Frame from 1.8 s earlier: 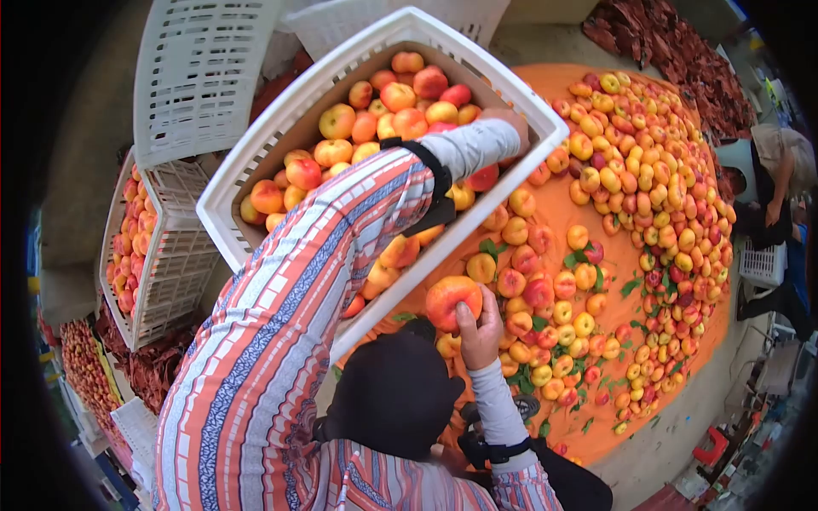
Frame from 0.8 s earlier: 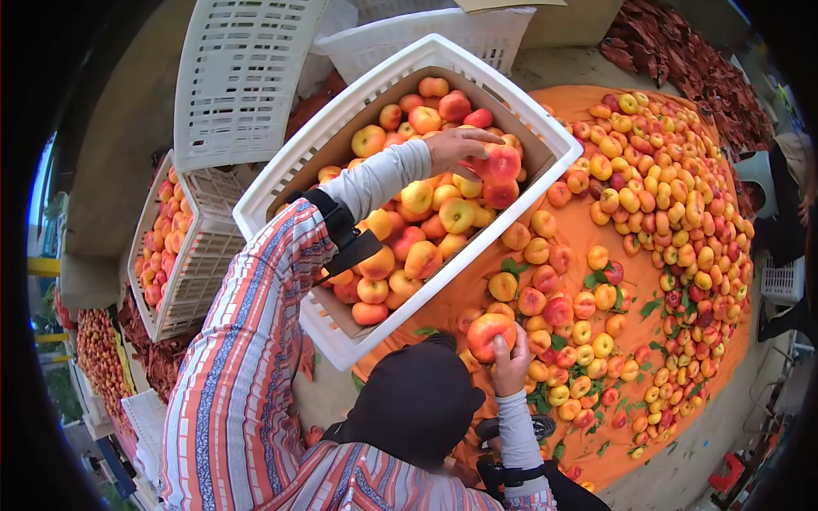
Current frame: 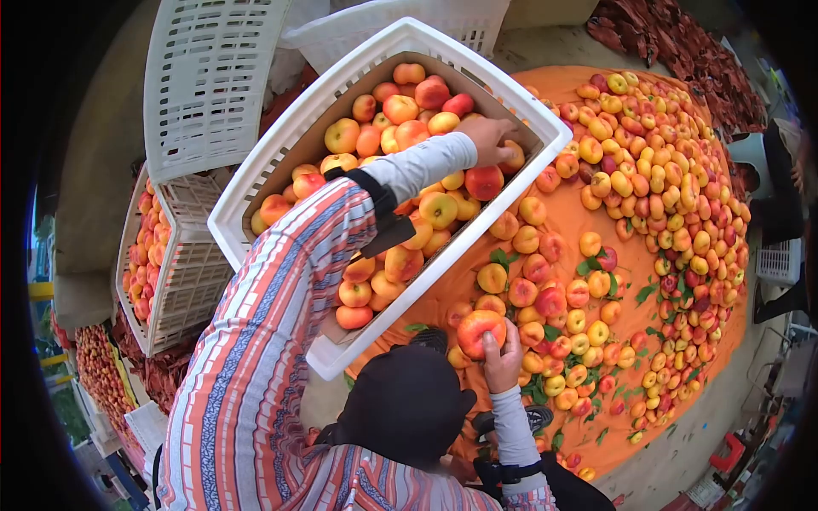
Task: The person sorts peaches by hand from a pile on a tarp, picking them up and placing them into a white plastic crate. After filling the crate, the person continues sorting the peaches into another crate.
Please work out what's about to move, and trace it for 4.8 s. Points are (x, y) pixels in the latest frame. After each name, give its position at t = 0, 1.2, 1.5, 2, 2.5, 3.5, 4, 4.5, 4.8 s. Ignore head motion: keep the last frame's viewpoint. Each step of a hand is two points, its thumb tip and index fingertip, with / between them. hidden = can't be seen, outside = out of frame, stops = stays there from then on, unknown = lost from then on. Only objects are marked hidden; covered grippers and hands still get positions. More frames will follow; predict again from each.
large red-orange flat peach: (481, 333) (478, 336) (529, 268) (438, 170) stops
small red peach: hidden (471, 135) (430, 145) (299, 208) (371, 218) outside hidden hidden hidden
small yellow-pink peach: hidden hidden hidden hidden hidden (542, 456) (542, 456) (546, 448) (566, 463)
left hand: (505, 150)/(510, 128) (465, 125)/(479, 116) (420, 130)/(436, 127) (288, 201)/(308, 185) (368, 256)/(364, 185) (356, 311)/(373, 286) (305, 289)/(315, 275) (305, 316)/(314, 304) (319, 316)/(328, 305)
right hand: (488, 334)/(497, 317) (485, 336)/(491, 320) (541, 272)/(547, 246) (443, 169)/(458, 140) (375, 233)/(386, 194) outside (532, 487)/(538, 486) (539, 441)/(542, 441) (572, 464)/(567, 453)

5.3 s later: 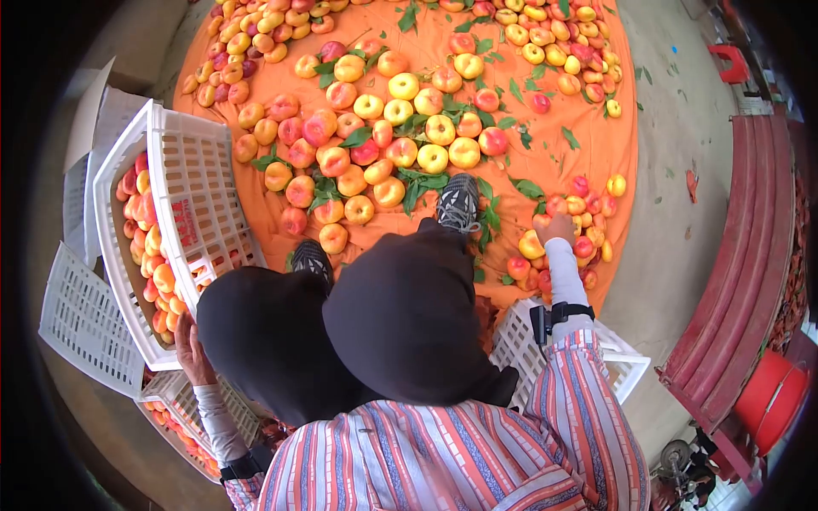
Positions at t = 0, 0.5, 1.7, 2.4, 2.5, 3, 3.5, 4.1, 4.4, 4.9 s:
red peach with yellow center: (493, 141) (496, 138) (182, 283) (183, 386) (181, 387) (160, 365) (192, 297) (198, 290) stops
yellow-orange flat peach: (464, 152) (464, 152) (463, 152) (173, 160) (124, 246) (203, 328) stops
left hand: (191, 326)/(185, 311) (186, 327)/(181, 313) (165, 286)/(177, 265) (173, 396)/(175, 379) (172, 397)/(173, 381) (152, 374)/(154, 360) (179, 324)/(177, 311) (187, 339)/(176, 326) (181, 345)/(169, 333) (190, 333)/(183, 324)
right hand: (538, 222)/(557, 210) (485, 143)/(500, 125) (452, 162)/(473, 136) (136, 210)/(158, 149) (119, 299)/(115, 242) (199, 340)/(185, 332) (187, 304)/(183, 289) (167, 294)/(157, 283) (180, 178)/(187, 165) (259, 225)/(262, 212)

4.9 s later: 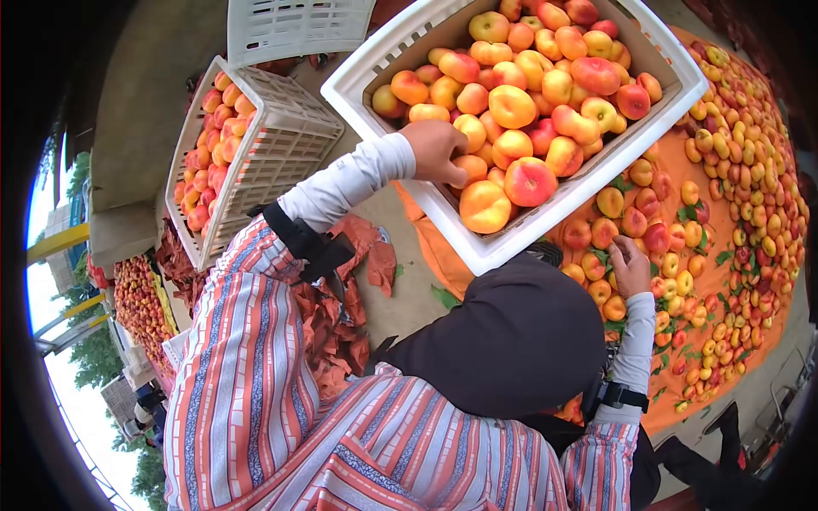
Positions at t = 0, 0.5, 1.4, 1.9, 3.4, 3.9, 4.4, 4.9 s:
orange-red flat peach: hidden hidden hidden hidden (607, 234) (598, 227) (566, 138) (474, 153)
left hand: (453, 170)/(452, 148) (429, 149)/(422, 133) (455, 178)/(461, 166) (425, 129)/(420, 110) (535, 132)/(548, 88) (539, 142)/(552, 94) (468, 101)/(472, 87) (472, 157)/(472, 121)
right hand: (612, 247)/(615, 238) (604, 257)/(606, 248) (593, 258)/(595, 251) (590, 259)/(594, 250) (606, 243)/(623, 240) (597, 227)/(614, 230) (577, 137)/(579, 118) (678, 231)/(676, 223)

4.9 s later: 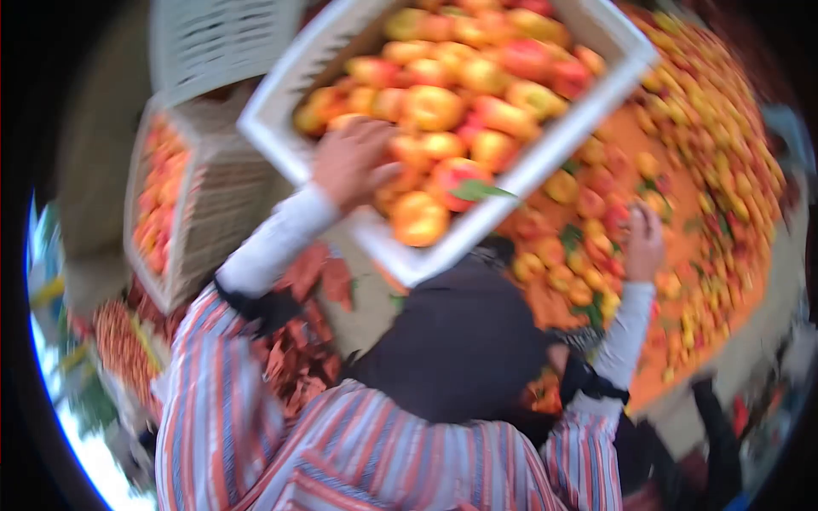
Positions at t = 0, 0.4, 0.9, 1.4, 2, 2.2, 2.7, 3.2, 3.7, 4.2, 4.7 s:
orange-red flat peach: (399, 160) (382, 166) stops
large red peach: (618, 217) (618, 217) (589, 144) (357, 106) (330, 120) (325, 120) stops
red and yellow peach: hidden (592, 205) (592, 205) (592, 205) (592, 205) (592, 205) (592, 205) (592, 196) (461, 93) (333, 73) (343, 70)
left hand: (395, 165)/(391, 127) (402, 181)/(425, 125) (313, 112)/(320, 98) (277, 96)/(286, 84) (332, 131)/(338, 103) (328, 120)/(328, 91) (389, 185)/(391, 132) (384, 178)/(376, 123) (328, 131)/(323, 106) (315, 100)/(311, 75) (341, 86)/(351, 52)
right hand: (634, 209)/(631, 202) (616, 226)/(637, 224) (574, 157)/(592, 112) (342, 132)/(331, 73) (427, 163)/(432, 122) (399, 179)/(397, 134) (636, 229)/(636, 228) (577, 210)/(597, 197) (461, 119)/(471, 49) (387, 54)/(387, 14) (600, 217)/(608, 213)

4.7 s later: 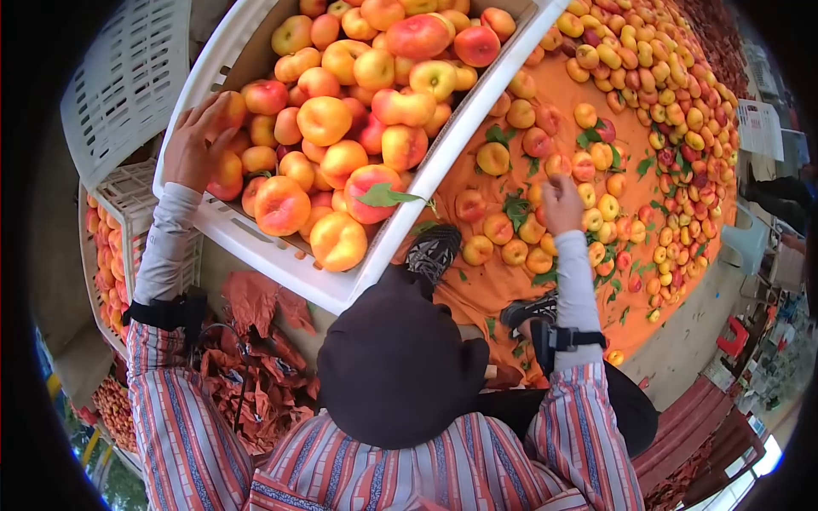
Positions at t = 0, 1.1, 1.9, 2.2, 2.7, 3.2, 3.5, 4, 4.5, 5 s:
golden yellow peach: (493, 158) (253, 138) (262, 142) (258, 141) (251, 145) (252, 138) stops
pink-red peach: (538, 142) hidden (540, 143) (548, 124) (287, 136) (299, 161) stops
dark red peach with leaves: (605, 130) (605, 130) (605, 130) (605, 130) (605, 130) (605, 130) (605, 130) (605, 126) (637, 127) (732, 248)
left hand: (227, 131)/(226, 92) (170, 170)/(171, 154) (258, 160)/(267, 115) (243, 161)/(248, 129) (224, 161)/(223, 136) (305, 177)/(306, 131) (307, 187)/(309, 119) (324, 177)/(312, 115) (317, 183)/(314, 119) (307, 182)/(305, 123)
right hand: (541, 184)/(549, 177) (267, 152)/(240, 109) (539, 156)/(557, 150) (536, 139)/(544, 143) (302, 164)/(278, 104) (412, 206)/(433, 164) (520, 173)/(521, 168) (599, 126)/(613, 127) (627, 130)/(651, 116) (720, 253)/(751, 231)

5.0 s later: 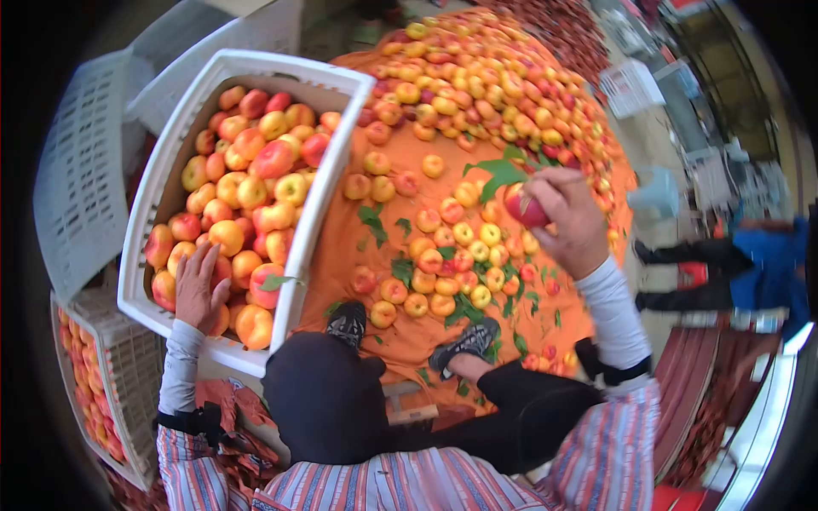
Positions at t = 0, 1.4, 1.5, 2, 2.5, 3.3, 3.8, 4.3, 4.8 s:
orange-pink peach: (468, 194) (468, 194) (468, 194) (486, 210) (458, 181) (541, 383) hidden hidden hidden
yellow and pink flat peach: (428, 220) (428, 220) (428, 220) (428, 220) (428, 220) (428, 220) (428, 220) (428, 220) (453, 209)
left hand: (223, 284)/(213, 243) (214, 304)/(195, 269) (209, 302)/(191, 274) (206, 302)/(195, 278) (205, 304)/(196, 279) (198, 301)/(191, 281) (197, 302)/(191, 284) (202, 301)/(196, 282) (204, 302)/(197, 284)
right hand: (536, 215)/(532, 180) (520, 266)/(530, 273) (510, 238)/(516, 236) (482, 209)/(497, 197) (470, 162)/(438, 166) (538, 376)/(557, 377) (544, 357)/(547, 355) (480, 231)/(486, 224) (465, 198)/(456, 195)

